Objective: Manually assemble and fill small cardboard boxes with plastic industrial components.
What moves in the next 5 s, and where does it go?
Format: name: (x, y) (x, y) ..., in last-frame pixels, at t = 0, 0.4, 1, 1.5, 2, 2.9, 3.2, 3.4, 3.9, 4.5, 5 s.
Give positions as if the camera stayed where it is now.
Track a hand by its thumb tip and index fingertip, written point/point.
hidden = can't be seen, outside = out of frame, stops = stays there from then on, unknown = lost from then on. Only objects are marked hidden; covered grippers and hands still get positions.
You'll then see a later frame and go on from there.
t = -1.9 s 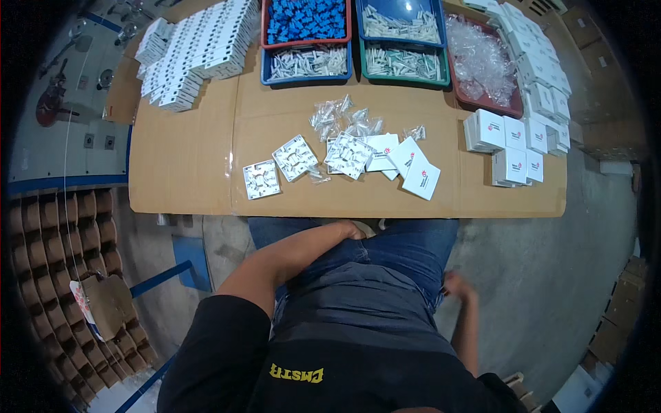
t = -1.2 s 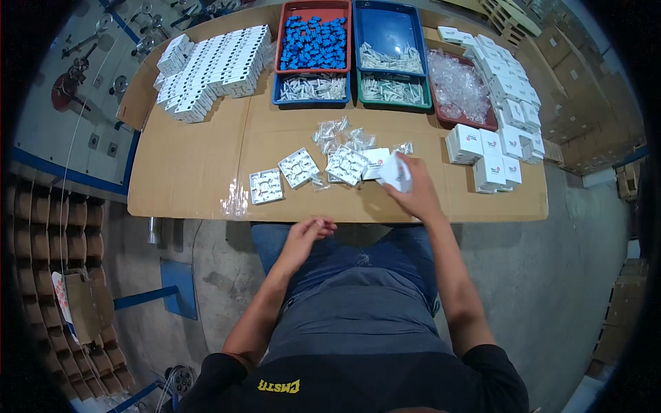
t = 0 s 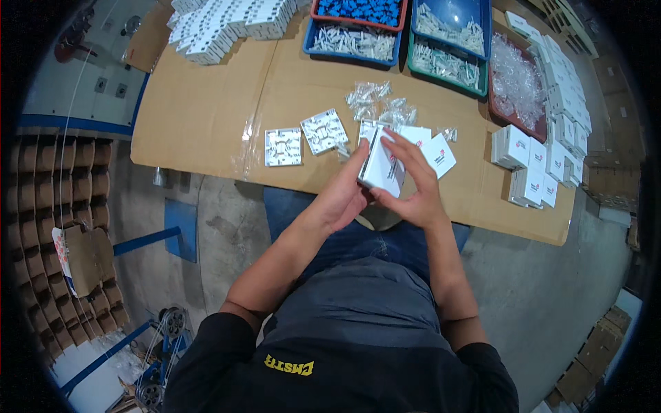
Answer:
white square lid with logo: (385, 165) (393, 164) (389, 164) (393, 164) (393, 171) (405, 193) (405, 190) (404, 187) (397, 168) (393, 160) (391, 164)
white square plastic base: (377, 165) (381, 161) (379, 160) (382, 162) (384, 168) (398, 186) (398, 183) (397, 180) (393, 160) (385, 155) (367, 161)
left hand: (359, 138)/(389, 145) (357, 139)/(394, 144) (358, 134)/(390, 136) (361, 141)/(389, 141) (367, 151)/(393, 150) (402, 191)/(409, 180) (406, 189)/(412, 179) (405, 187)/(409, 177) (398, 177)/(400, 147) (363, 147)/(393, 140) (342, 143)/(372, 125)
right hand: (377, 189)/(383, 142) (383, 189)/(392, 145) (380, 189)/(387, 145) (380, 193)/(384, 146) (387, 203)/(386, 155) (404, 177)/(401, 158) (408, 179)/(402, 164) (405, 174)/(401, 162) (405, 163)/(417, 130) (385, 174)/(408, 129) (376, 180)/(396, 132)

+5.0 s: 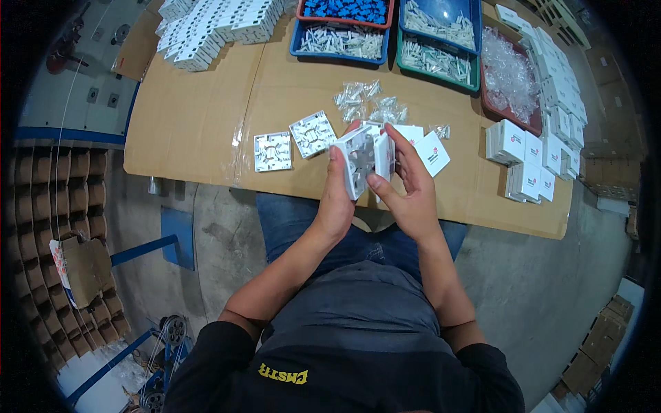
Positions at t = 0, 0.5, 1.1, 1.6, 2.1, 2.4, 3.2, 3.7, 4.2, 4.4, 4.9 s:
white square lid with logo: (384, 163) (371, 161) (373, 155) (374, 159) (383, 166) (371, 167) (375, 168) (374, 169) (372, 169) (358, 175) (378, 171)
white square plastic base: (357, 161) (357, 157) (361, 149) (363, 155) (365, 171) (361, 164) (365, 167) (365, 168) (363, 169) (351, 177) (359, 182)
left hand: (330, 144)/(361, 124) (338, 146)/(363, 124) (340, 152)/(366, 119) (340, 157)/(369, 124) (343, 143)/(379, 142) (333, 140)/(373, 142) (341, 149)/(374, 149) (342, 150)/(374, 148) (341, 166)/(374, 147) (312, 149)/(360, 131) (315, 142)/(377, 146)
right hand: (367, 180)/(387, 129) (351, 185)/(375, 131) (351, 190)/(377, 131) (351, 197)/(381, 137) (363, 197)/(386, 133) (373, 203)/(383, 143) (366, 197)/(372, 149) (367, 198)/(370, 151) (359, 205)/(368, 148) (357, 218)/(363, 151) (371, 198)/(366, 150)

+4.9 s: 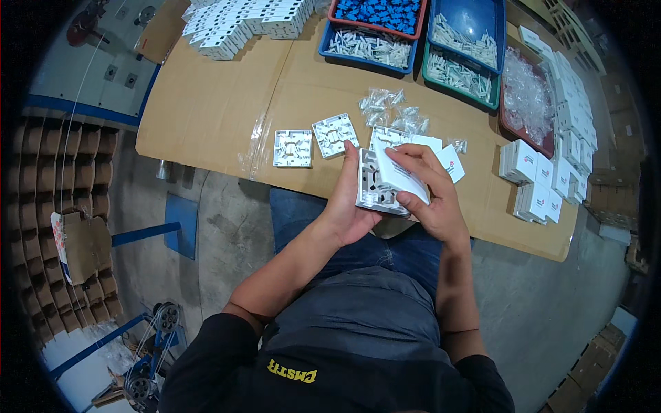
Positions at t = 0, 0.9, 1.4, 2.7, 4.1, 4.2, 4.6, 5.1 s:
white square lid with logo: (401, 177) (392, 171) (391, 165) (387, 174) (415, 186) (414, 187) (416, 191) (426, 172)
white square plastic base: (379, 186) (386, 180) (384, 173) (382, 178) (408, 173) (409, 176) (414, 179) (428, 159)
left hand: (340, 142)/(398, 153) (354, 138)/(399, 148) (351, 126)/(399, 136) (357, 127)/(403, 138) (401, 193)/(408, 156) (402, 198)/(408, 160) (398, 195)/(406, 165) (392, 170)/(380, 127)
right hand: (391, 202)/(390, 155) (382, 204)/(380, 160) (383, 194)/(381, 149) (383, 205)/(382, 156) (424, 177)/(426, 150) (423, 184)/(424, 155) (420, 182)/(425, 163) (424, 181)/(432, 156)

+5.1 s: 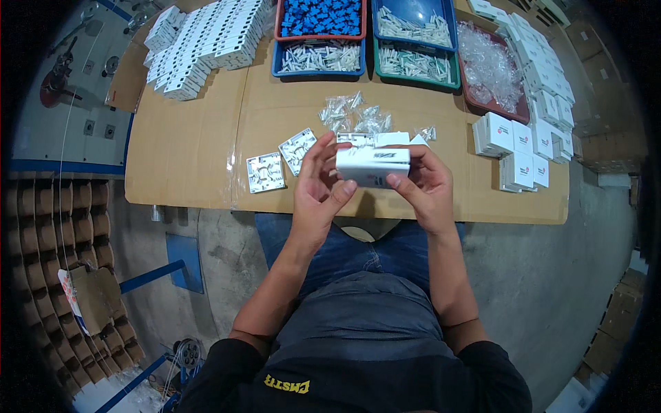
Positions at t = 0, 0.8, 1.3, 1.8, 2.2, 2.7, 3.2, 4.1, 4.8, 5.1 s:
white square lid with logo: (373, 174) (391, 181) (397, 187) (407, 182) (424, 203) (543, 174) stops
white square plastic base: (373, 161) (392, 172) (395, 180) (409, 178) (419, 205) (540, 177) stops
white square lid with logo: (418, 146) (418, 146) (418, 146) (418, 146) (418, 146) (418, 146) (419, 156) (430, 155) (394, 166) (364, 174)
white square plastic base: (299, 151) (299, 151) (299, 151) (299, 151) (299, 151) (299, 151) (304, 149) (336, 159) (339, 170) (348, 172)
left hand: (352, 177)/(335, 137) (362, 189)/(350, 148) (370, 196)/(365, 170) (368, 179)/(361, 154) (387, 185)/(388, 168) (363, 186)/(365, 173) (315, 175)/(292, 138) (333, 179)/(317, 118) (314, 151)/(344, 128) (324, 159)/(347, 127)
right hand: (387, 180)/(391, 153) (388, 194)/(390, 165) (388, 197)/(389, 176) (391, 191)/(395, 166) (404, 226)/(414, 190) (530, 175)/(545, 178) (427, 170)/(439, 145) (463, 146)/(425, 121) (399, 158)/(384, 132) (354, 182)/(366, 141)

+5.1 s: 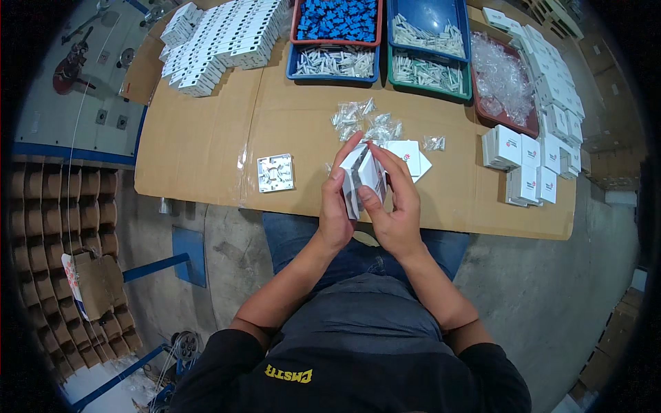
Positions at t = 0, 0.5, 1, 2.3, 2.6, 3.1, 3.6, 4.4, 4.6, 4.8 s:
white square lid with logo: (371, 182) (366, 183) (359, 184) (355, 189) (356, 189) (369, 192) (387, 173) (391, 181) (383, 180) (374, 183)
white square plastic base: (355, 179) (353, 181) (345, 181) (343, 187) (344, 188) (356, 195) (369, 197) stops
left hand: (333, 165)/(357, 135) (334, 178)/(356, 139) (322, 190)/(344, 139) (329, 193)/(353, 143) (326, 193)/(352, 146) (326, 156)/(371, 146) (337, 162)/(381, 165) (342, 165)/(384, 168) stops
right hand: (360, 189)/(374, 149) (347, 198)/(363, 156) (348, 217)/(360, 163) (344, 222)/(348, 176) (344, 224)/(345, 181) (350, 231)/(362, 164) (405, 185)/(378, 150) (394, 159)/(371, 155) (384, 163)/(364, 156) (373, 170)/(357, 162)

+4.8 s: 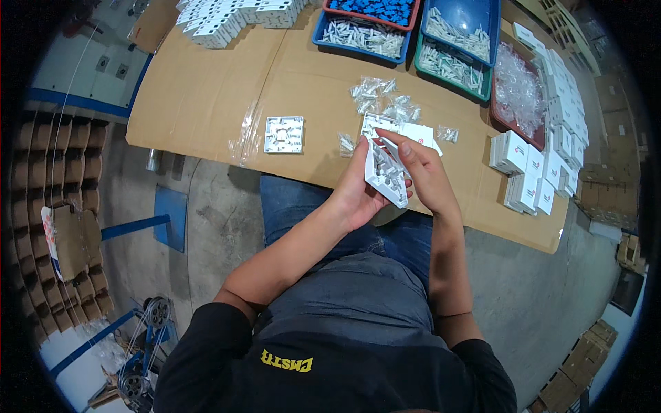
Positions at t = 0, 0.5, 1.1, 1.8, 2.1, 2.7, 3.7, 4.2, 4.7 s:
white square lid with logo: (396, 158) (392, 167) (392, 166) (384, 170) (390, 170) (400, 174) (381, 177) (378, 158) (404, 165)
white square plastic base: (386, 173) (385, 175) (385, 175) (380, 179) (386, 180) (388, 180) (374, 180) (374, 161) (400, 155)
left hand: (362, 137)/(398, 146) (365, 141)/(395, 147) (366, 138)/(395, 145) (364, 144)/(389, 152) (368, 144)/(395, 152) (375, 145)/(400, 155) (362, 143)/(393, 150) (375, 148)/(380, 120) (392, 167)/(392, 139)
right hand: (398, 145)/(379, 136) (391, 152)/(380, 144) (383, 172)/(384, 143) (379, 176)/(374, 149) (385, 171)/(381, 150) (396, 158)/(384, 148) (380, 182)/(376, 148) (378, 175)/(408, 130) (420, 159)/(419, 135)

